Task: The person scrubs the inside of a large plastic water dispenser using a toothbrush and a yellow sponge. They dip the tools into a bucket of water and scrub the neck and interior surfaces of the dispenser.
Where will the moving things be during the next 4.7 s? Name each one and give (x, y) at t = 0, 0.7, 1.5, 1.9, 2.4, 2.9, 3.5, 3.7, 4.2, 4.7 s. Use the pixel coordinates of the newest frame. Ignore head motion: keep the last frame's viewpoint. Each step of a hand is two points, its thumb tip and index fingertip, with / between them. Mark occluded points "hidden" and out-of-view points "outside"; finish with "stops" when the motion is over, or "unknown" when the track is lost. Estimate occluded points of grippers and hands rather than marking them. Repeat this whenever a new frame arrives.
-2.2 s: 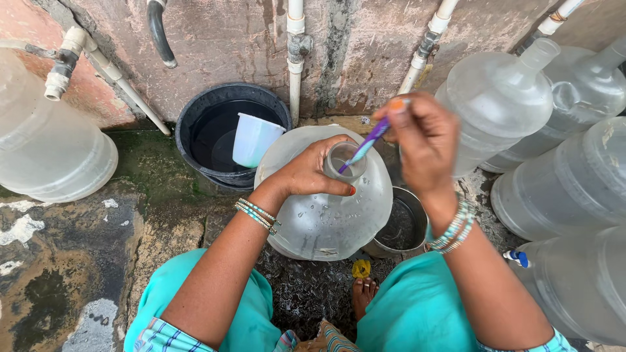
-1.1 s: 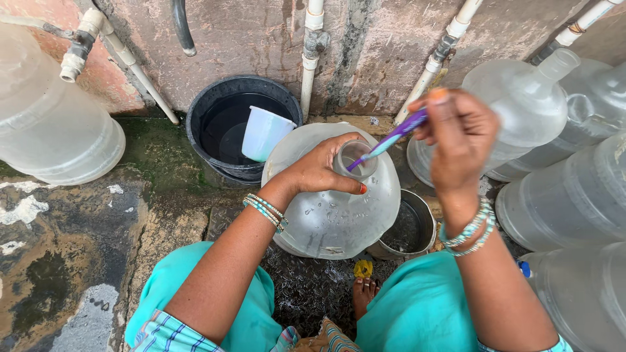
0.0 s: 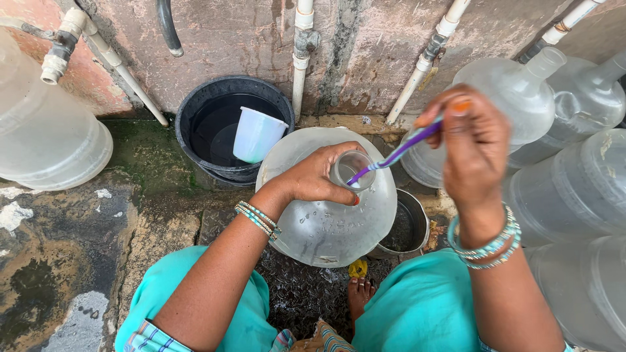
purple and teal toothbrush: (399, 153) (390, 173) (375, 191) (392, 190) (411, 194) (344, 173) (339, 171) (342, 171) (353, 156) (342, 180)
large clear plastic water jug: (327, 200) (335, 208) (339, 215) (349, 216) (360, 217) (336, 210) (322, 207) (319, 201) (320, 205) (322, 213)
left hand: (353, 203)/(367, 167) (355, 216)/(373, 178) (342, 220)/(368, 187) (349, 222)/(375, 188) (375, 219)/(389, 176) (366, 175)/(372, 184) (354, 188)/(361, 170) (366, 190)/(345, 147) (346, 208)/(353, 160) (342, 217)/(353, 174)
right hand: (449, 101)/(423, 123) (431, 135)/(411, 150) (378, 150)/(372, 163) (401, 148)/(389, 163) (420, 169)/(404, 178) (493, 109)/(462, 89) (335, 149)/(333, 151) (341, 135)/(337, 147) (380, 102)/(365, 117) (345, 129)/(342, 147)

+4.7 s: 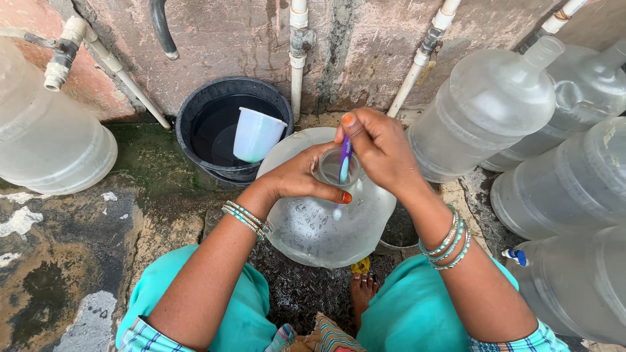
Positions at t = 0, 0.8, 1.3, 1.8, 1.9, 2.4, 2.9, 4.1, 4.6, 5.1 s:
purple and teal toothbrush: (344, 166) (413, 144) (362, 151) (406, 138) (391, 137) (355, 165) (347, 172) (337, 168) (353, 184) (359, 169)
large clear plastic water jug: (326, 201) (335, 198) (325, 198) (328, 197) (330, 197) (332, 204) (329, 207) (329, 209) (327, 216) (334, 205)
left hand: (345, 204)/(355, 162) (329, 189)/(360, 157) (328, 185)/(355, 147) (348, 189)/(355, 143) (361, 188)/(355, 141) (343, 202)/(356, 157) (349, 208)/(361, 166) (349, 215)/(363, 169) (345, 225)/(358, 186) (376, 191)/(350, 148)
right hand: (345, 115)/(343, 134) (464, 101)/(433, 124) (392, 103)/(384, 119) (466, 115)/(435, 122) (434, 109)/(411, 119) (358, 118)/(352, 136) (345, 123)/(345, 143) (352, 137)/(346, 146) (352, 146)/(352, 157) (352, 135)/(355, 141)

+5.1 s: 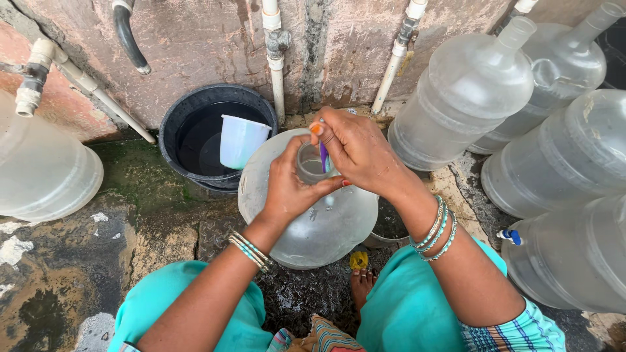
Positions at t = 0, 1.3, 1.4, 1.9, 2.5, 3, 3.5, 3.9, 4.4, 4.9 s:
purple and teal toothbrush: (326, 162) (333, 148) (355, 137) (349, 139) (371, 142) (367, 159) (358, 160) (338, 170) (344, 170) (335, 158)
large clear plastic water jug: (308, 202) (314, 203) (313, 202) (316, 202) (321, 201) (318, 204) stops
left hand: (349, 183)/(319, 142) (328, 175)/(328, 143) (329, 172)/(330, 145) (333, 177)/(333, 148) (333, 183)/(334, 155) (324, 189)/(329, 147) (327, 187)/(331, 156) (331, 187)/(335, 148) (331, 184)/(332, 146) (336, 178)/(320, 137)
right hand: (313, 127)/(319, 134) (344, 105)/(330, 122) (385, 102)/(361, 116) (376, 86)/(357, 107) (400, 100)/(381, 119) (375, 134)/(362, 143) (377, 122)/(361, 134) (328, 125)/(327, 138) (336, 124)/(333, 136) (333, 136)/(333, 133)

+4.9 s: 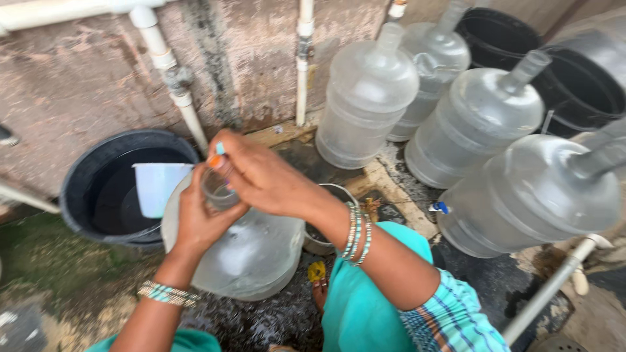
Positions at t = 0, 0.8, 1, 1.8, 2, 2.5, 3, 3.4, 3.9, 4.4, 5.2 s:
purple and teal toothbrush: (227, 182) (236, 179) (235, 188) (229, 194) (227, 195) (228, 192) (220, 194) (220, 185) (230, 186) stops
large clear plastic water jug: (235, 233) (237, 240) (237, 240) (231, 234) (230, 236) (229, 236) (224, 237) (220, 236) (226, 223) stops
left hand: (249, 200)/(222, 163) (228, 222)/(228, 176) (227, 222)/(229, 180) (238, 202)/(235, 170) (237, 202)/(233, 169) (237, 199)/(232, 169) (233, 202)/(224, 162) (232, 200)/(225, 176) (237, 196)/(230, 175) stops
right hand: (217, 160)/(219, 157) (234, 147)/(225, 153) (218, 154)/(215, 153) (214, 166)/(215, 170) (210, 166)/(213, 172) (214, 163)/(213, 168) (204, 163)/(208, 171) (213, 150)/(210, 158) (226, 156)/(222, 157) (226, 155)/(221, 158) (223, 152)/(221, 163)

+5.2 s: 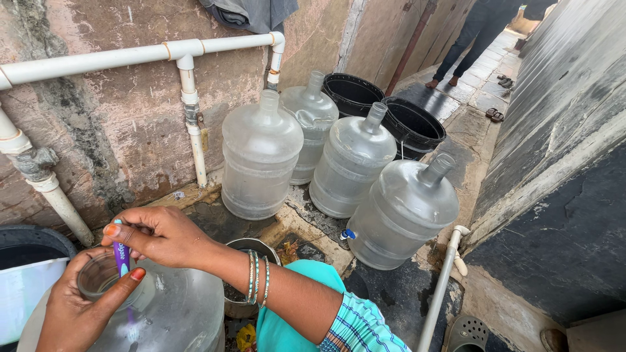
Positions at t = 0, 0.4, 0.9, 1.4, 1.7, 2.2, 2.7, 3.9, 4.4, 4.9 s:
purple and teal toothbrush: (124, 268) (125, 267) (124, 267) (122, 269) (123, 267) (116, 268) (117, 270) (120, 262) (137, 262) (131, 265)
large clear plastic water jug: (123, 313) (125, 311) (125, 310) (123, 312) (123, 310) (129, 327) (132, 342) (142, 323) (153, 329) (137, 327)
left hand: (135, 277)/(124, 255) (138, 277)/(127, 255) (138, 276)/(125, 254) (136, 278)/(123, 256) (136, 277)/(124, 255) (131, 275)/(117, 255) (134, 276)/(120, 258) (137, 268)/(119, 249) (158, 264)/(141, 249) (154, 268)/(138, 250)
right hand: (110, 232)/(109, 245) (112, 233)/(112, 243) (113, 231)/(111, 241) (110, 235)/(109, 243) (111, 233)/(110, 242) (99, 231)/(98, 240) (105, 234)/(103, 239) (107, 229)/(107, 233) (123, 228)/(127, 236) (117, 228)/(120, 238)

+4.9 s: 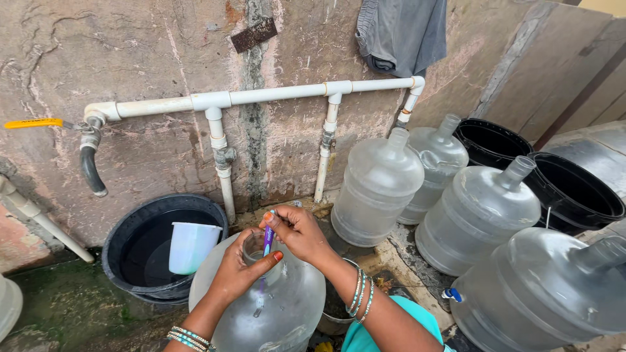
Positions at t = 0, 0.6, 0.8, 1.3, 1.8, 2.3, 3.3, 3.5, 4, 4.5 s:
purple and teal toothbrush: (267, 248) (266, 249) (267, 249) (265, 249) (265, 249) (259, 252) (274, 245) (277, 235) (264, 239) (265, 235)
large clear plastic water jug: (258, 297) (259, 296) (259, 298) (257, 300) (257, 298) (258, 310) (264, 296) (258, 292) (252, 288) (254, 284)
left hand: (280, 256)/(272, 239) (279, 256)/(270, 238) (279, 257)/(271, 240) (277, 257)/(269, 242) (276, 258)/(270, 240) (268, 262)/(261, 244) (287, 255)/(277, 235) (281, 256)/(276, 230) (274, 257)/(271, 228) (272, 249)/(273, 223)
right hand: (266, 218)/(265, 226) (265, 218)/(263, 225) (266, 219)/(264, 228) (265, 218)/(262, 225) (263, 220)/(263, 228) (257, 222)/(254, 225) (275, 215)/(272, 223) (279, 198)/(275, 207) (261, 199)/(263, 211) (261, 201)/(263, 211)

